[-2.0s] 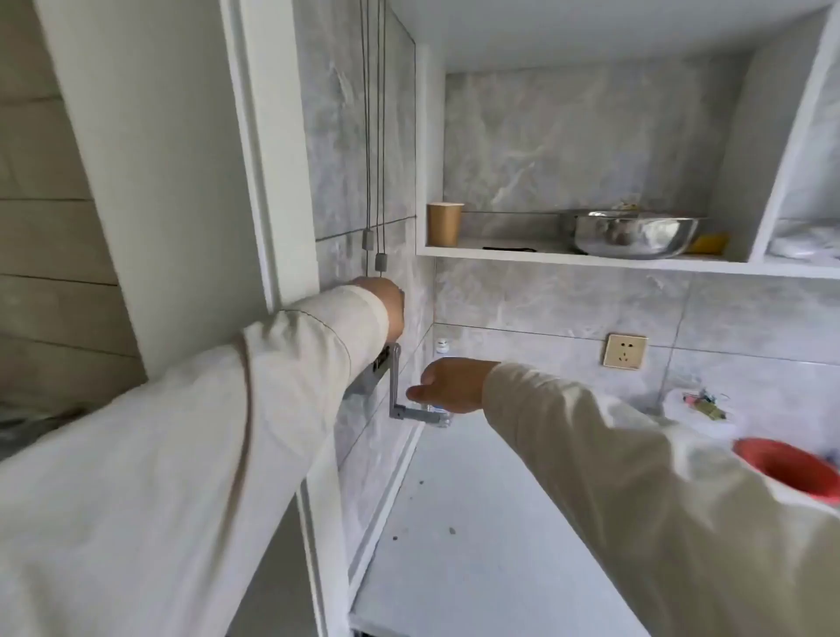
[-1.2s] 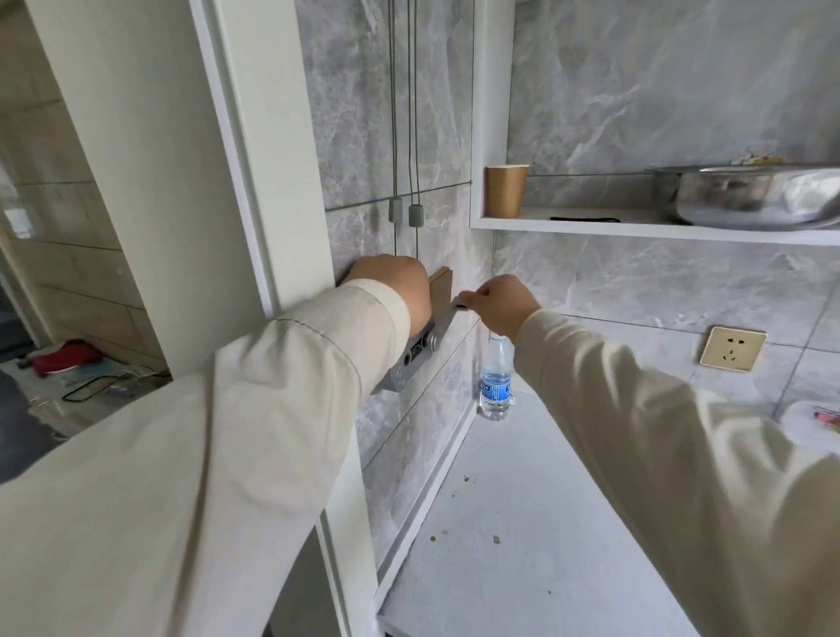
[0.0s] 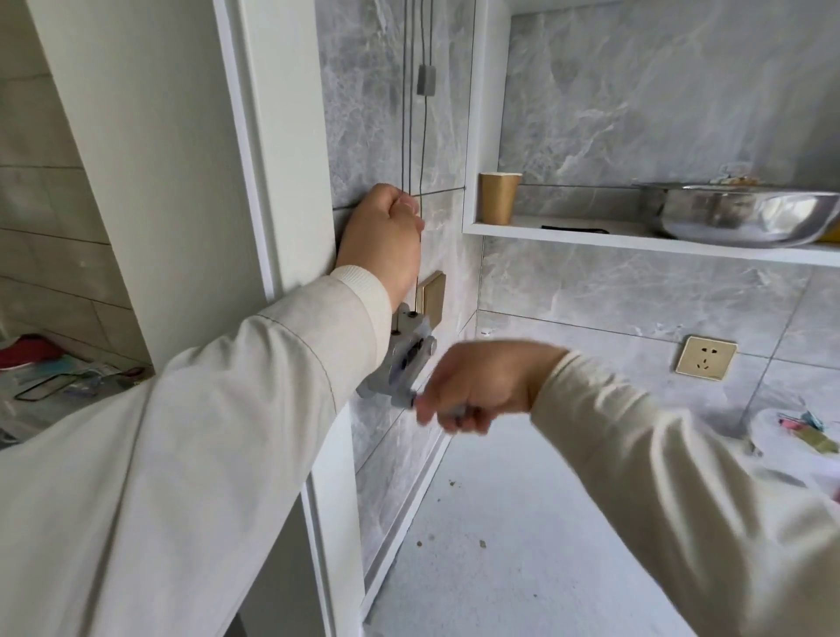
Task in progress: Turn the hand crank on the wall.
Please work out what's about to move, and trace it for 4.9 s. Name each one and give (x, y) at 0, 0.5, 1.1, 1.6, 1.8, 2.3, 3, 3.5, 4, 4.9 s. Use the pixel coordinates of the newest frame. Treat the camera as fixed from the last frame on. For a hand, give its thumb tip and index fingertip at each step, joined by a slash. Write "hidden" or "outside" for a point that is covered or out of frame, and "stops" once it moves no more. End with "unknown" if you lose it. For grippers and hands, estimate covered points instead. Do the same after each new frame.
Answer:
gray metal crank handle: (408, 393) (420, 316) (422, 322) (433, 288) (416, 408) (408, 407) (443, 372) (432, 382) (428, 394) (429, 290)
right hand: (425, 412)/(434, 425) (425, 303)/(430, 324) (440, 326)/(433, 340) (448, 264)/(453, 290) (429, 430)/(449, 441) (424, 430)/(441, 443) (457, 386)/(470, 405) (436, 401)/(461, 420) (434, 426)/(444, 436) (446, 264)/(452, 288)

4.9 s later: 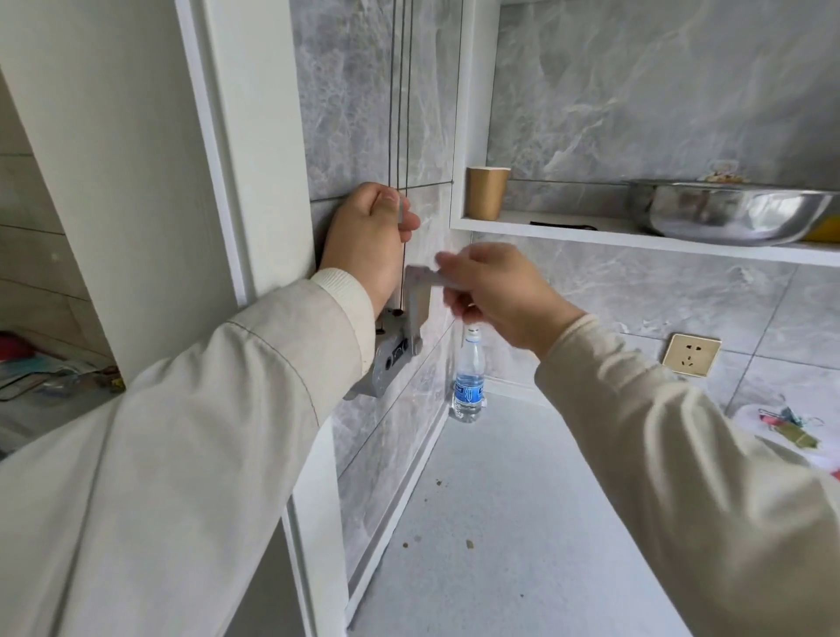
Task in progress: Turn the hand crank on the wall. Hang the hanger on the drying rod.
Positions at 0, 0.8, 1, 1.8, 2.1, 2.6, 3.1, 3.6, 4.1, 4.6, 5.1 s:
gray metal crank handle: (415, 286) (408, 400) (437, 318) (403, 324) (426, 366) (403, 407) (399, 329) (412, 406) (356, 421) hidden hidden
left hand: (381, 191)/(406, 202) (381, 189)/(406, 201) (382, 190)/(406, 203) (381, 190)/(407, 203) (381, 190)/(407, 202) (380, 190)/(406, 202) (381, 190)/(407, 205) (408, 195)/(406, 225) (282, 389)/(309, 390) outside outside
right hand: (432, 260)/(439, 284) (414, 428)/(430, 440) (460, 309)/(461, 325) (416, 314)/(429, 323) (439, 386)/(452, 387) (419, 436)/(428, 429) (410, 329)/(421, 343) (413, 424)/(438, 428) (282, 475)/(278, 502) outside outside

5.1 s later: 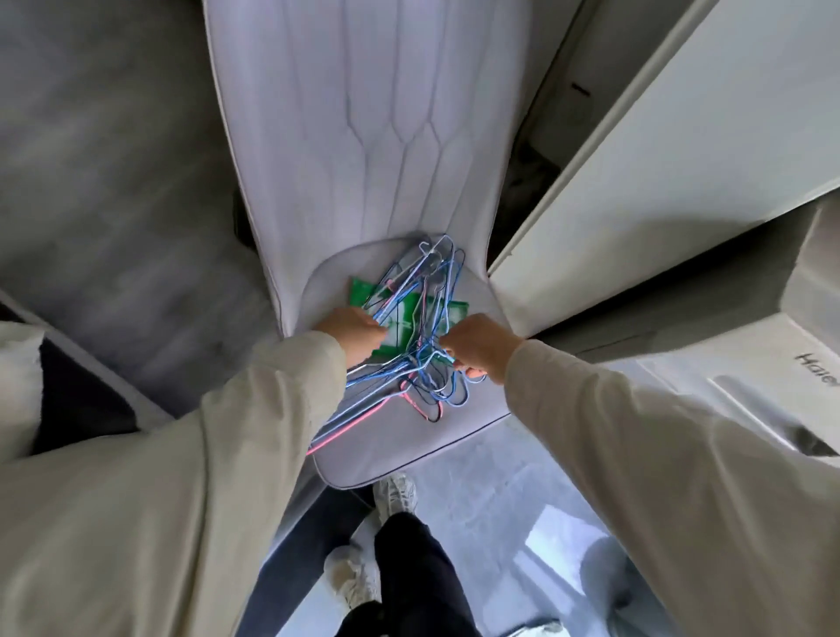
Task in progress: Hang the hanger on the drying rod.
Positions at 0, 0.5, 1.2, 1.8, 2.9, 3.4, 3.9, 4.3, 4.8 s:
pale blue wire hanger: (394, 299) (374, 320) (393, 282) (659, 166) hidden hidden hidden hidden hidden
left hand: (378, 336)/(378, 353) (400, 377)/(392, 361) (388, 290)/(375, 294) (555, 207)/(529, 235) unknown
right hand: (444, 346)/(448, 351) (443, 364)/(446, 364) (453, 253)/(467, 244) (599, 193)/(588, 252) unknown

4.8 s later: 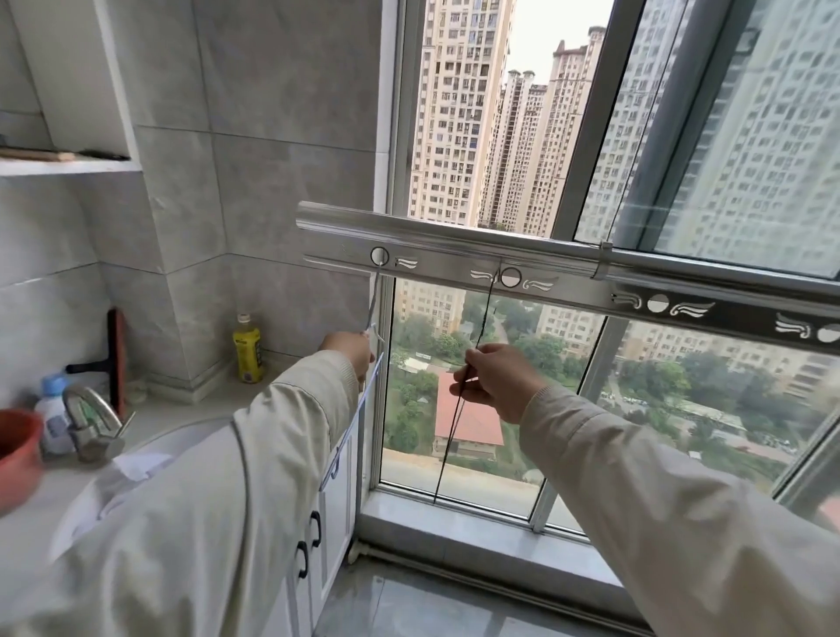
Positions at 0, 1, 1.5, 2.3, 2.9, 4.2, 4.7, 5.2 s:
pale blue wire hanger: (365, 374) (347, 361) (337, 353) stops
black wire hanger: (461, 401) (499, 417) (520, 402) stops
right hand: (470, 353)/(461, 359) (486, 407)/(489, 412) outside unknown

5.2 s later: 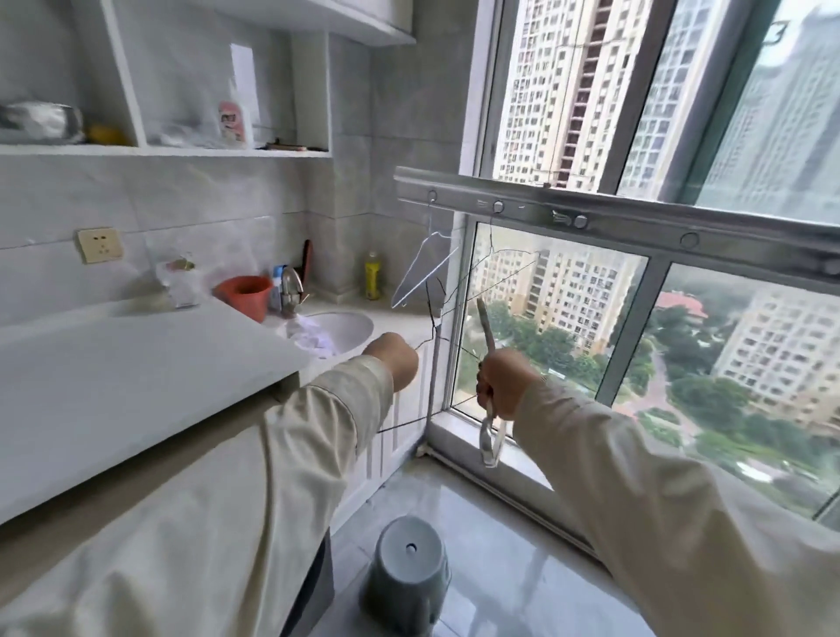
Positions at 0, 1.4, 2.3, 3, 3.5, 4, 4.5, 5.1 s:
dark thin wire hanger: (430, 374) (551, 302) (538, 328) (536, 304) stops
thick silver metal hanger: (492, 394) (623, 307) (664, 323) (645, 300) hidden hidden hidden hidden
left hand: (397, 368)/(409, 358) (548, 284)/(545, 288) (562, 304)/(554, 306) (475, 356)/(458, 360) outside outside outside outside
right hand: (491, 369)/(481, 368) (639, 288)/(628, 292) (669, 302)/(657, 313) (587, 321)/(614, 315) (130, 616)/outside outside outside outside

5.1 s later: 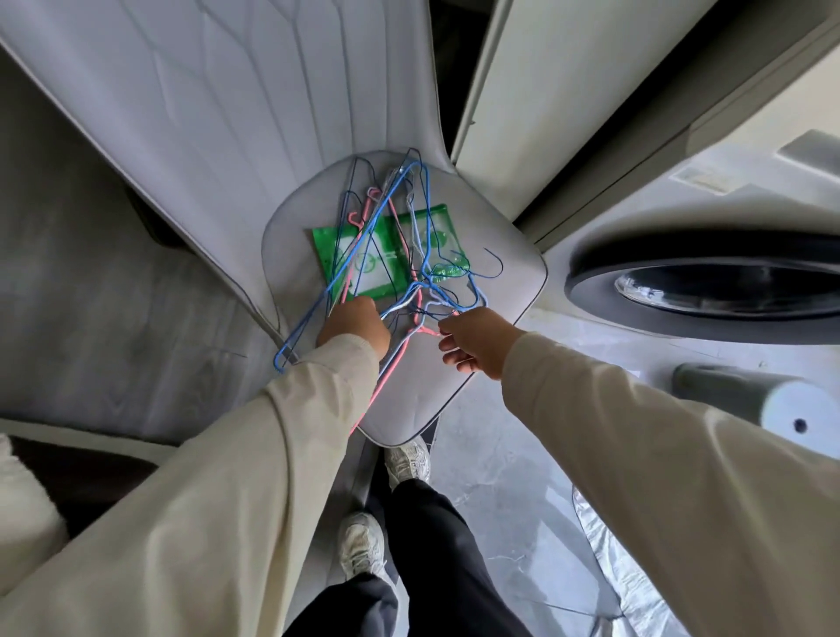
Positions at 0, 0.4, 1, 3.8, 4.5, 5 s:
bright blue wire hanger: (381, 269) (384, 233) (377, 254) hidden hidden hidden
thick silver metal hanger: (409, 256) (399, 255) (391, 293) hidden hidden hidden
left hand: (372, 324)/(368, 319) (361, 283)/(357, 278) (384, 298)/(386, 307) unknown
right hand: (446, 330)/(445, 334) (438, 303)/(432, 307) (393, 275)/(390, 301) unknown

